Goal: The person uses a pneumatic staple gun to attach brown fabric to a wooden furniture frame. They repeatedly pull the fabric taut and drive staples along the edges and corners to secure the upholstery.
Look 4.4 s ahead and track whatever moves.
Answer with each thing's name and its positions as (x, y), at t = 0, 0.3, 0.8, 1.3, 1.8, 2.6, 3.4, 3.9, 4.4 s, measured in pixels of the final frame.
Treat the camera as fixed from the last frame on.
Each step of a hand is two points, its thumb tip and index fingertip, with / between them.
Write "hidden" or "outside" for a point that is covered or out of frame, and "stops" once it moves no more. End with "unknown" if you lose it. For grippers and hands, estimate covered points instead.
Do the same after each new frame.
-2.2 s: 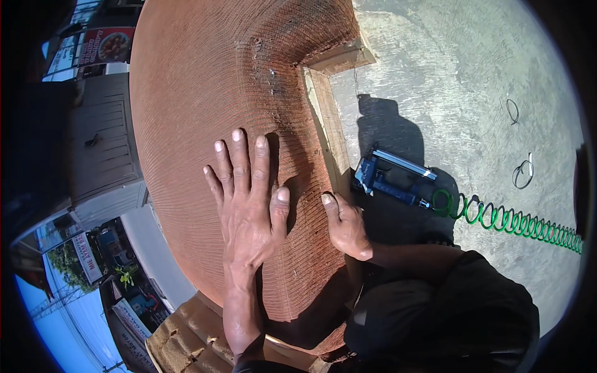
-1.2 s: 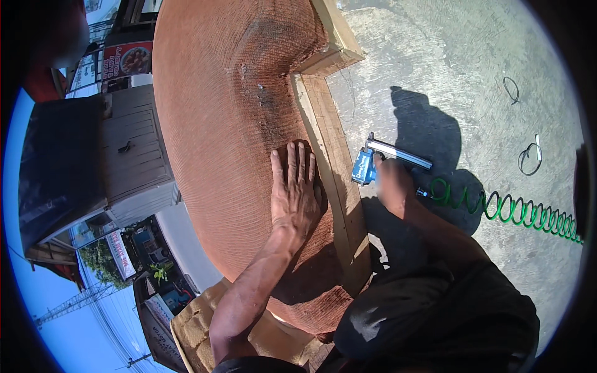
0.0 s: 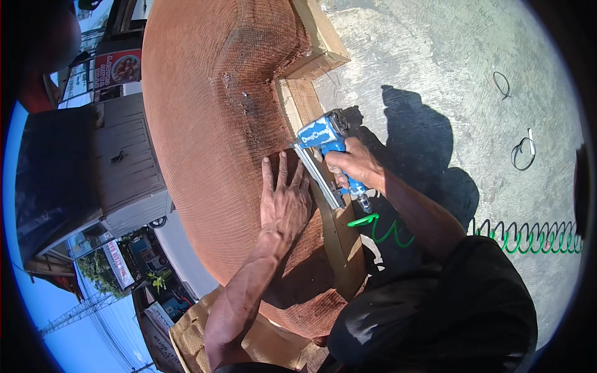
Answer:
blue pneumatic staple gun: (328, 154) (336, 166) (343, 173) (389, 168) (389, 168) (354, 192) (346, 216) (380, 182) (403, 164)
brown ribbed upholstery fabric: (224, 154) (229, 151) (227, 164) (229, 182) (234, 181) hidden (239, 176) (237, 192) (244, 227)
left hand: (311, 192)/(306, 166) (308, 195)/(309, 180) (294, 205)/(299, 193) (260, 228)/(237, 203) (317, 239)/(303, 209) unknown
right hand: (329, 158)/(331, 163) (333, 173)/(331, 175) (349, 190)/(355, 181) (317, 211)/(323, 209) (319, 210)/(325, 212) (355, 201)/(355, 197) (352, 230)/(341, 222) (378, 200)/(379, 172) (337, 236)/(334, 235)

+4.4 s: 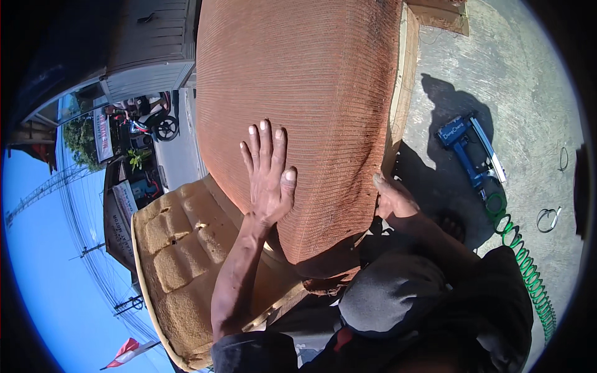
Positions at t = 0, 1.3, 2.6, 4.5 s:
blue pneumatic staple gun: (468, 147) (462, 146) (386, 196) (437, 197)
brown ribbed upholstery fabric: (298, 117) (307, 99) (305, 94) (255, 253)
left hand: (290, 166)/(275, 126) (346, 204)/(357, 176) (342, 217)/(353, 192) (350, 286)/(358, 274)
right hand: (375, 176)/(365, 174) (448, 160)/(456, 136) (385, 212)/(377, 197) (321, 282)/(327, 260)

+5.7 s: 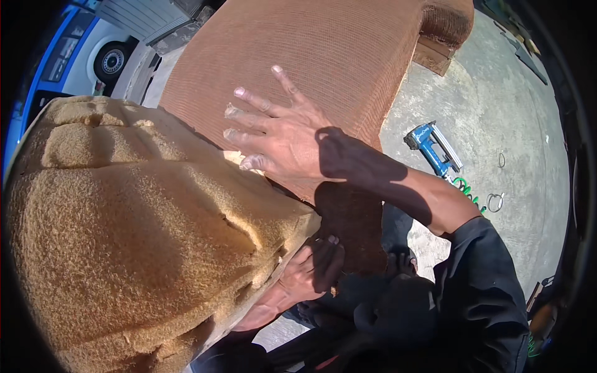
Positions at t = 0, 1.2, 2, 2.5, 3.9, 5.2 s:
blue pneumatic staple gun: (432, 149) (432, 149) (432, 149) (438, 147) (337, 247) (391, 264)
brown ribbed upholstery fabric: (303, 84) (296, 98) (305, 88) (299, 113) (307, 112) (324, 104)
left hand: (335, 264)/(337, 244) (310, 274)/(313, 257) (306, 267)/(313, 247) (301, 267)/(310, 248) (299, 271)/(304, 255) (340, 267)/(343, 256)
right hand: (261, 165)/(249, 144) (299, 55)/(297, 34) (267, 167)/(255, 130) (428, 160)/(444, 142) (351, 251)/(338, 241) (387, 286)/(387, 255)

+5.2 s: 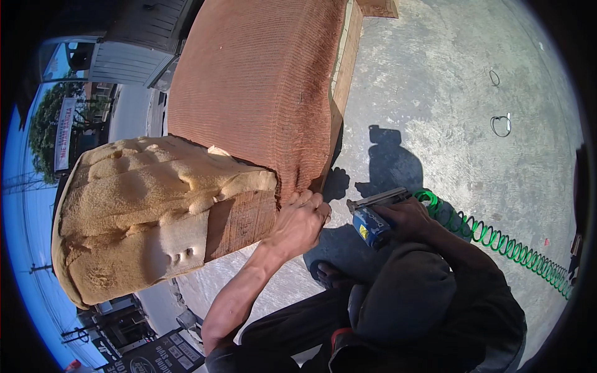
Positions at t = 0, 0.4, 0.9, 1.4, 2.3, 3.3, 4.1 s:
blue pneumatic staple gun: (378, 214) (406, 170) (408, 166) (411, 174) (411, 174) (406, 175) (344, 124)
brown ribbed upholstery fabric: (257, 93) (255, 96) (260, 98) (257, 102) (264, 66) (262, 67) (259, 72)
left hand: (319, 224)/(321, 214) (318, 204)/(320, 201) (303, 201)/(309, 196) (314, 198)/(305, 199) (302, 130)/(300, 128) (308, 143)/(317, 117) (317, 165)/(318, 129)
right hand: (385, 239)/(373, 206) (405, 186)/(404, 159) (401, 183)/(406, 157) (328, 125)/(325, 133) (321, 116)/(317, 121) (388, 190)/(399, 170) (341, 129)/(343, 132)

